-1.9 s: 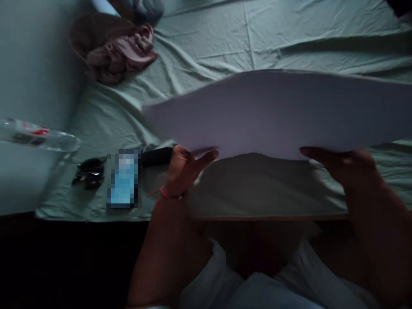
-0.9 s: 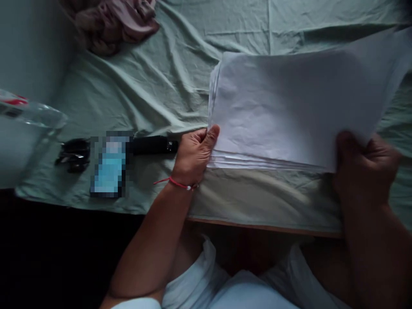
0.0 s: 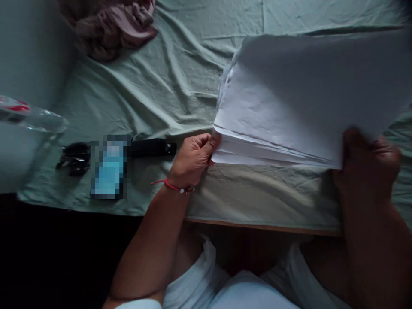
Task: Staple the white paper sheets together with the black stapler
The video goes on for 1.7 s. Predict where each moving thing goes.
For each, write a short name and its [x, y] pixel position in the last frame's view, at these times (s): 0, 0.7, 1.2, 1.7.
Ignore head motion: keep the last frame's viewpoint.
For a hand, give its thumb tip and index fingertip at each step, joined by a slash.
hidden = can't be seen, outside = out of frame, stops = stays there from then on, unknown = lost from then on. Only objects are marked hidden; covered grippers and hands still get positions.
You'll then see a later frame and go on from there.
stack of white paper sheets: [303, 99] [299, 106] [299, 105] [298, 110]
left hand: [227, 133]/[213, 154] [222, 132]/[212, 143] [217, 123]/[212, 141] [217, 132]/[212, 141]

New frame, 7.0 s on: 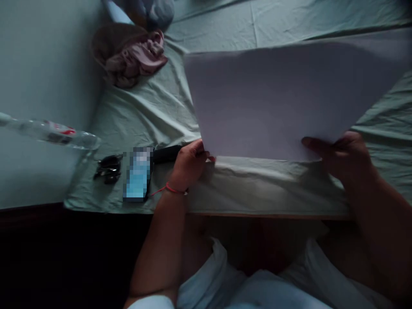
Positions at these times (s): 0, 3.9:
stack of white paper sheets: [280, 100] [289, 121]
right hand: [307, 145]/[313, 146] [315, 146]/[318, 144]

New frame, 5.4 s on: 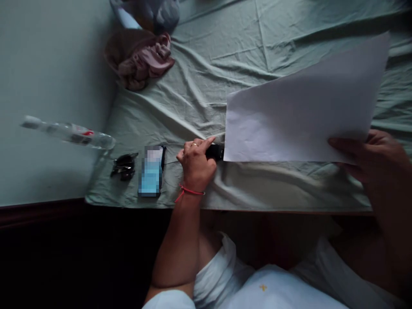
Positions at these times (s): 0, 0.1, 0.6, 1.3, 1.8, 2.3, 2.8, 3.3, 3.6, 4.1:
stack of white paper sheets: [306, 116] [304, 116] [295, 118] [293, 119] [292, 120] [296, 118] [295, 117] [293, 120] stops
left hand: [208, 157]/[215, 138] [208, 157]/[216, 138] [210, 158]/[220, 139] [218, 142]/[218, 132] [219, 142]/[220, 135] [204, 139]/[207, 131] [216, 142]/[217, 129] [223, 142]/[217, 134] [229, 149]/[219, 138] [225, 153]/[213, 135]
right hand: [331, 141]/[339, 141] [329, 142]/[336, 141] [318, 144]/[324, 143] [317, 145]/[322, 143] [317, 145]/[319, 140] [319, 143]/[323, 141] [319, 144]/[323, 141] [314, 144]/[318, 142] [314, 142]/[320, 143] [315, 143]/[325, 147]

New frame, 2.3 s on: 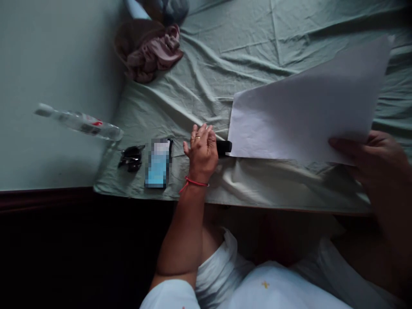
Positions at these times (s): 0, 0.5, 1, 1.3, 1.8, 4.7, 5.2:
black stapler: [216, 147] [216, 148] [220, 147] [216, 147] [215, 147] [193, 132] [193, 132]
left hand: [212, 133]/[215, 125] [224, 137]/[225, 124] [231, 137]/[225, 129] [237, 144]/[227, 133] [233, 148]/[221, 129] [238, 133]/[237, 144] [240, 136]/[238, 138]
right hand: [332, 141]/[337, 139] [333, 142]/[336, 139] [327, 141]/[330, 140] [327, 140]/[332, 141] [328, 141]/[338, 146] [355, 127]/[355, 114] [354, 130]/[354, 122]

